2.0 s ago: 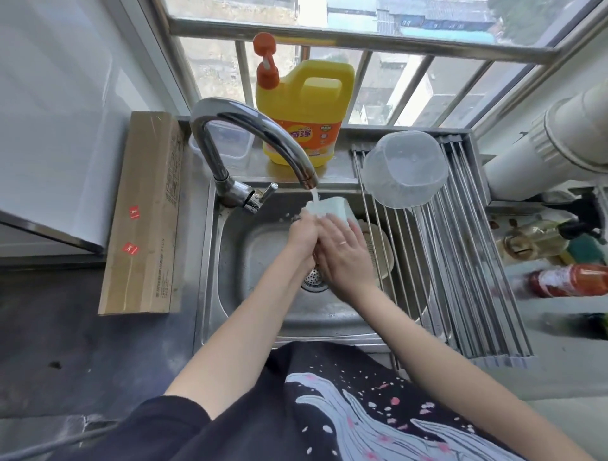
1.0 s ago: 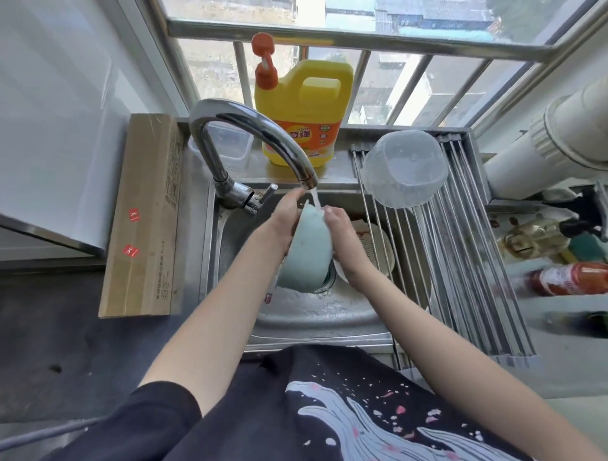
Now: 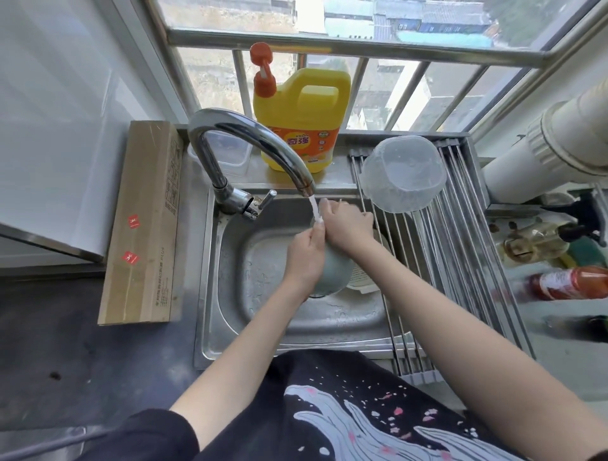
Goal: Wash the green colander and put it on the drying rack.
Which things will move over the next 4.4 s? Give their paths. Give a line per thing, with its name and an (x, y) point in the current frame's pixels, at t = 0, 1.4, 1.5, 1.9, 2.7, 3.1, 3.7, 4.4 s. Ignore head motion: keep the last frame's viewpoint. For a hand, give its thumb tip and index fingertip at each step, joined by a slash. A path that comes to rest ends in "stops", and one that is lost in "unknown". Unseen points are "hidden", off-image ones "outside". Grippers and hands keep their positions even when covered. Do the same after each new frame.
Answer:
green plastic colander: (333, 264) (312, 232) (312, 230) (306, 241) (304, 249) (305, 257) (323, 247) (310, 238)
left hand: (317, 217)/(329, 241) (297, 202)/(320, 205) (298, 202)/(313, 206) (291, 210)/(315, 215) (286, 207)/(294, 228) (300, 201)/(306, 219) (308, 208)/(314, 239) (296, 211)/(297, 237)
right hand: (330, 205)/(328, 211) (322, 198)/(317, 197) (327, 195)/(324, 185) (303, 227)/(298, 214) (308, 196)/(300, 208) (307, 216)/(302, 197) (331, 196)/(327, 184) (323, 212)/(321, 194)

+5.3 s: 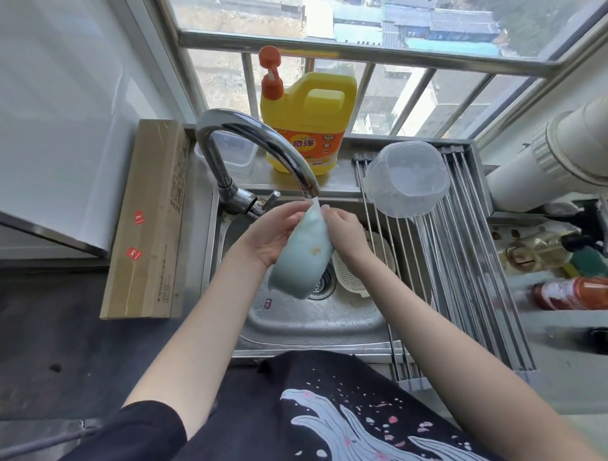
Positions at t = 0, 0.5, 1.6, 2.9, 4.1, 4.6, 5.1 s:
green plastic colander: (303, 255) (303, 244) (301, 241) (303, 258) (319, 247) (314, 237) (305, 236)
left hand: (316, 205)/(323, 219) (322, 201)/(325, 203) (284, 194)/(288, 210) (298, 212)/(307, 224) (275, 212)/(288, 220) (273, 218)/(297, 219) (285, 244)/(303, 240)
right hand: (319, 210)/(309, 223) (315, 211)/(318, 194) (348, 247)/(349, 222) (291, 253)/(303, 214) (353, 254)/(358, 225) (355, 224)/(333, 234) (341, 222)/(320, 222)

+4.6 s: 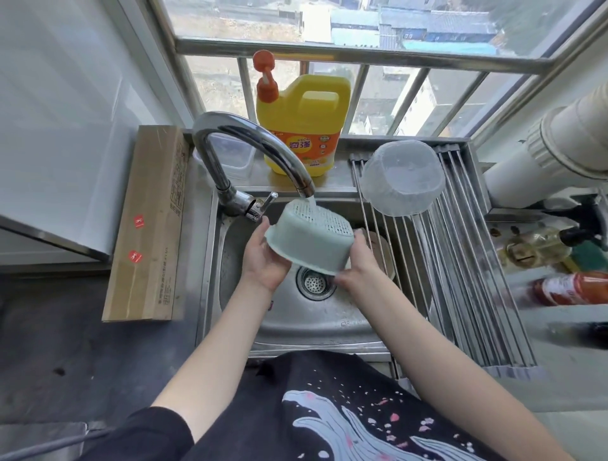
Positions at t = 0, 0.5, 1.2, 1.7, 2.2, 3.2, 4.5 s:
green plastic colander: (312, 237) (304, 236) (317, 245) (339, 244) (339, 253) (394, 256) (395, 279)
left hand: (271, 219)/(295, 219) (284, 245)/(302, 240) (286, 270)/(293, 247) (312, 243)/(314, 209) (308, 262)/(289, 223) (313, 257)/(320, 259) (372, 273)/(363, 250)
right hand: (353, 223)/(331, 234) (338, 221)/(318, 222) (305, 299)/(296, 272) (391, 212)/(370, 240) (371, 258)/(363, 249) (431, 271)/(421, 267) (438, 259)/(418, 264)

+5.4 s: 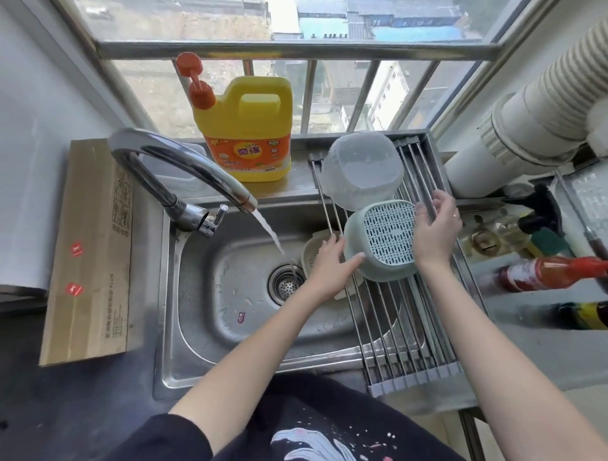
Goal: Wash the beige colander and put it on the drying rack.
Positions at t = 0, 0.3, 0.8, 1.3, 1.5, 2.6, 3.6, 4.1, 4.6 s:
beige plastic colander: (323, 257) (323, 257) (327, 263) (316, 275) (316, 276) (253, 256) (256, 253) (264, 249) (262, 248)
left hand: (364, 252)/(345, 235) (286, 307)/(286, 313) (264, 298)/(269, 303) (271, 298)/(276, 303) (268, 305)/(274, 311) (222, 255)/(219, 257) (230, 274)/(220, 252) (228, 266)/(227, 249) (229, 270)/(221, 257)
right hand: (423, 203)/(432, 193) (302, 285)/(296, 278) (310, 301)/(314, 290) (314, 307)/(312, 304) (301, 321)/(304, 306) (309, 287)/(277, 262) (308, 266)/(277, 230) (283, 305)/(262, 258) (274, 301)/(254, 264)

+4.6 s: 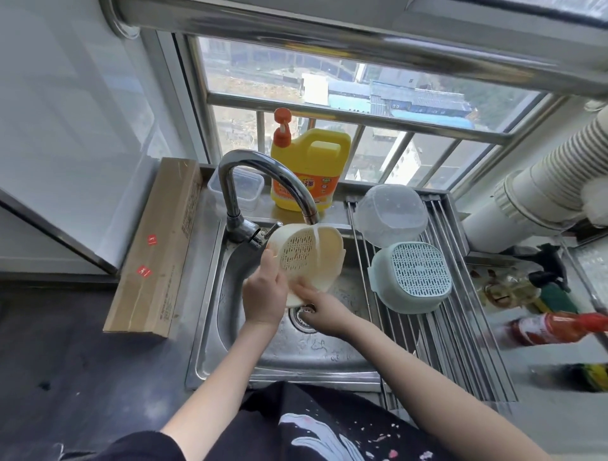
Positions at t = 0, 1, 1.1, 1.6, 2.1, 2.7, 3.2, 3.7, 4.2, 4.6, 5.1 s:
beige plastic colander: (308, 260) (320, 258) (321, 260) (320, 260) (322, 252) (319, 252) (324, 254) (319, 255) (330, 259) (329, 256) (319, 283)
left hand: (276, 276)/(272, 263) (292, 265)/(287, 257) (292, 261)/(288, 252) (288, 258)/(284, 266) (298, 277)/(298, 274) (304, 284)/(305, 279) (321, 290)/(312, 280) (318, 292)/(329, 275) (296, 298)/(293, 296) (289, 263)/(287, 271) (290, 270)/(281, 291)
right hand: (306, 313)/(292, 278) (359, 295)/(327, 265) (357, 286)/(330, 251) (312, 315)/(305, 292) (357, 287)/(342, 259) (355, 269)/(373, 261) (364, 271)/(365, 252) (357, 272)/(356, 247) (373, 279)/(363, 243) (374, 282)/(354, 245) (357, 265)/(353, 247)

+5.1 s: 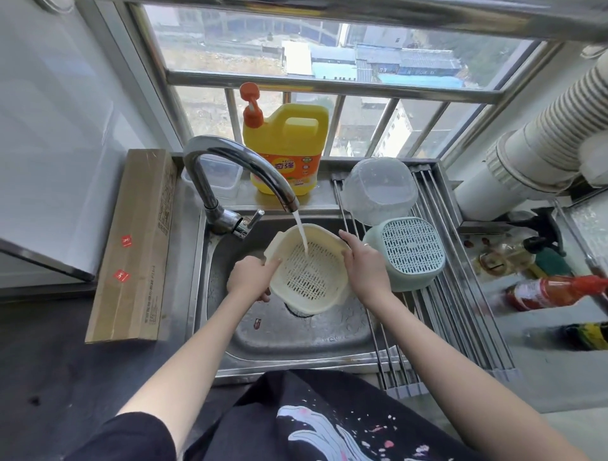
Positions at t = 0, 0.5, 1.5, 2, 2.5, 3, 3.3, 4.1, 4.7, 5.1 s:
beige plastic colander: (308, 269) (299, 265) (300, 230) (306, 242) (300, 247) (305, 238) (303, 240) (309, 228) stops
left hand: (278, 259)/(270, 281) (273, 276)/(274, 293) (274, 251)/(287, 274) (276, 266)/(286, 285) (271, 271)/(281, 282) (288, 257)/(293, 287) (274, 252)/(269, 262) (291, 259)/(287, 266) (299, 261)/(294, 275) (287, 259)/(289, 261)
right hand: (346, 248)/(341, 229) (335, 257)/(333, 235) (289, 294)/(278, 266) (290, 300)/(291, 286) (321, 268)/(320, 235) (333, 271)/(334, 266) (343, 262)/(339, 242) (322, 278)/(298, 253) (336, 290)/(338, 270) (324, 277)/(322, 263)

